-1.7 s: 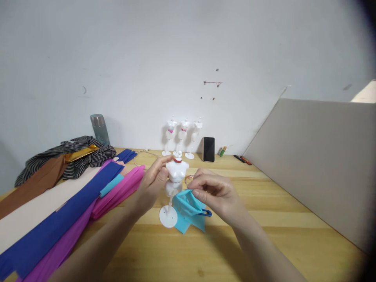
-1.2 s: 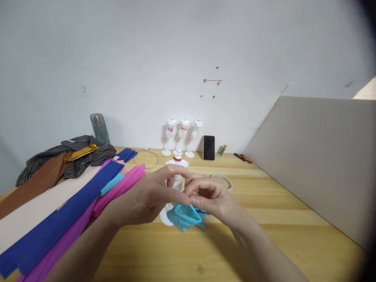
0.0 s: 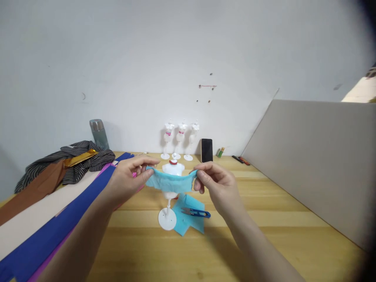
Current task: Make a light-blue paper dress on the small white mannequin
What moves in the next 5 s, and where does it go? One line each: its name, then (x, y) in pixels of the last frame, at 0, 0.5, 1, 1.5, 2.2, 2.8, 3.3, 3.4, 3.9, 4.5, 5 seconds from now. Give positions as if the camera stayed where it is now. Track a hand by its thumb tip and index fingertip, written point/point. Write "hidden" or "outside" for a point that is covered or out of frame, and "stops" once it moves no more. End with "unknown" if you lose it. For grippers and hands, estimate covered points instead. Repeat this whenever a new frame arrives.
left hand: (152, 170)/(157, 165) (156, 171)/(158, 164) (155, 176)/(157, 173) (153, 178)/(158, 173) (157, 176)/(159, 172) (162, 177)/(158, 172) (161, 180)/(158, 173) (161, 180)/(159, 172) (162, 179)/(159, 173) (162, 175)/(160, 172) (165, 174)/(162, 173)
right hand: (196, 170)/(195, 172) (194, 171)/(193, 166) (195, 172)/(194, 169) (194, 175)/(194, 167) (194, 171)/(193, 166) (194, 171)/(192, 167) (192, 172)/(191, 168) (193, 172)/(192, 168) (191, 172)/(191, 168) (187, 174)/(188, 168) (186, 176)/(187, 168)

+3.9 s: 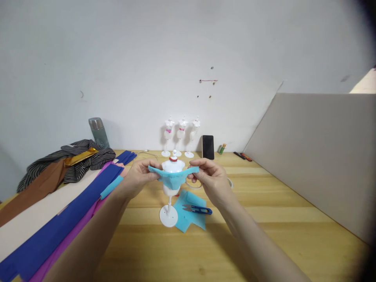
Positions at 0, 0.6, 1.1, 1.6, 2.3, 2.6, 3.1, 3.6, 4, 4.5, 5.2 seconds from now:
small white mannequin with red collar: (172, 192) (172, 192) (172, 192) (172, 192) (172, 191) (170, 192) (172, 191) (175, 190) (176, 189) (172, 185) (182, 194)
left hand: (162, 176)/(159, 171) (162, 172)/(160, 169) (166, 171)/(162, 170) (169, 171)/(165, 170) (169, 172)/(165, 171) (170, 173)/(165, 171) (172, 172)/(161, 172) (168, 173)/(174, 179) (178, 178)/(176, 175) (167, 170)/(170, 166) (175, 173)/(181, 173)
right hand: (192, 169)/(192, 165) (188, 172)/(189, 166) (187, 173)/(188, 165) (182, 173)/(183, 164) (181, 179)/(185, 159) (182, 185)/(188, 159) (179, 184)/(198, 155) (180, 181)/(198, 154) (178, 180)/(195, 153) (184, 181)/(188, 155) (196, 178)/(189, 176)

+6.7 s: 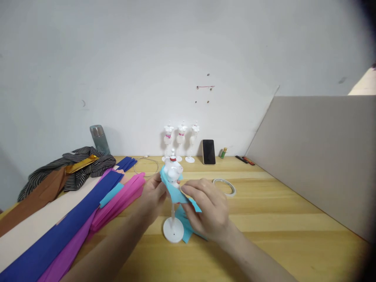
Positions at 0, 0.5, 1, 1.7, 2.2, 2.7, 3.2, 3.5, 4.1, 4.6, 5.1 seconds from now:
folded light-blue paper strip: (177, 193) (180, 186) (178, 184) (181, 186) (180, 186) (182, 182) (182, 189) (182, 195) (183, 189) (184, 184) (183, 180)
left hand: (172, 178)/(174, 176) (170, 178)/(172, 177) (172, 179)/(173, 175) (177, 185)/(175, 179) (177, 187)/(163, 188) (179, 189)/(164, 191) (179, 188)/(163, 195) (180, 189)/(167, 196) (175, 190)/(164, 199) (175, 189)/(162, 199) (176, 187)/(161, 198)
right hand: (184, 196)/(179, 189) (194, 185)/(196, 200) (195, 187)/(188, 183) (185, 184)/(186, 190) (184, 185)/(185, 190) (191, 181)/(190, 188) (187, 195)/(182, 200) (185, 199)/(179, 203) (182, 192)/(185, 202) (187, 185)/(189, 192) (192, 178)/(191, 181)

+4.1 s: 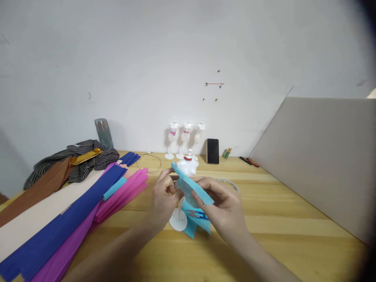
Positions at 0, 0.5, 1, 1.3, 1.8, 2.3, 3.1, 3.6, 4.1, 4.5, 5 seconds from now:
small white mannequin with red collar: (182, 195) (181, 195) (182, 192) (182, 191) (183, 192) (184, 193) (185, 197) (185, 201) (185, 201) (185, 205) (185, 208)
folded light-blue paper strip: (190, 186) (191, 181) (190, 178) (189, 177) (189, 177) (188, 177) (186, 179) (186, 181) (187, 182) (186, 185) (185, 188)
left hand: (181, 187)/(169, 195) (181, 186)/(168, 195) (182, 184)/(166, 195) (182, 183)/(164, 193) (184, 184)/(165, 194) (183, 185)/(164, 191) (183, 188)/(162, 191) (182, 191)/(163, 192) (182, 191)/(162, 192) (183, 195)/(169, 195) (184, 197)/(180, 192)
right hand: (191, 190)/(194, 199) (196, 182)/(197, 190) (200, 176)/(198, 179) (200, 174)/(202, 180) (200, 174)/(204, 180) (200, 173)/(205, 179) (197, 174)/(199, 179) (197, 177)/(198, 180) (200, 176)/(200, 178) (196, 178)/(196, 179) (192, 185)/(188, 189)

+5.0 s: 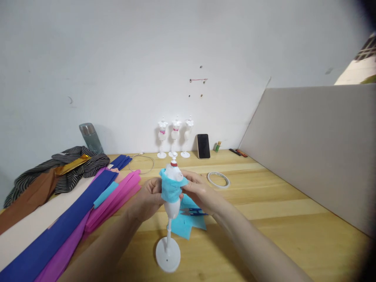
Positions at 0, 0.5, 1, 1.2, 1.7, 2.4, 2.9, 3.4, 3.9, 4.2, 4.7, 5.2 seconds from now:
small white mannequin with red collar: (172, 208) (174, 203) (173, 196) (178, 191) (176, 197) (175, 200) (173, 201) (177, 193) (166, 188) (167, 189) (165, 187) (164, 187)
folded light-blue paper strip: (172, 187) (170, 185) (172, 178) (176, 173) (172, 179) (170, 185) (169, 186) (174, 178) (169, 172) (175, 172) (176, 168) (176, 166)
right hand: (176, 184)/(175, 188) (175, 185)/(183, 191) (174, 174)/(173, 181) (178, 169)/(176, 173) (174, 175)/(171, 178) (170, 180)/(168, 177) (169, 182)/(167, 178) (176, 175)/(174, 174) (178, 176)/(174, 176) (183, 171)/(183, 175) (181, 172)/(182, 178) (183, 169)/(184, 172)

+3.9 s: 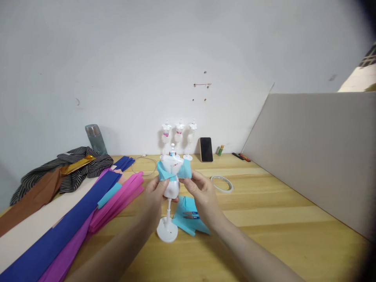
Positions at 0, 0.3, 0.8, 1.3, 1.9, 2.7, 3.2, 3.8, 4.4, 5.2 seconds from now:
folded light-blue paper strip: (174, 174) (180, 174) (181, 170) (181, 169) (179, 176) (176, 177) (176, 177) (175, 177) (174, 177) (172, 175)
left hand: (171, 176)/(175, 177) (174, 178)/(177, 183) (167, 174)/(172, 180) (167, 173)/(172, 179) (176, 179)/(174, 184) stops
right hand: (183, 178)/(179, 178) (188, 173)/(188, 178) (186, 174)/(188, 180) (188, 171)/(189, 174) (186, 180)/(190, 186) (182, 183)/(181, 187) (182, 183)/(182, 188) (182, 183)/(182, 187) (179, 185)/(178, 191) (184, 184)/(172, 181)

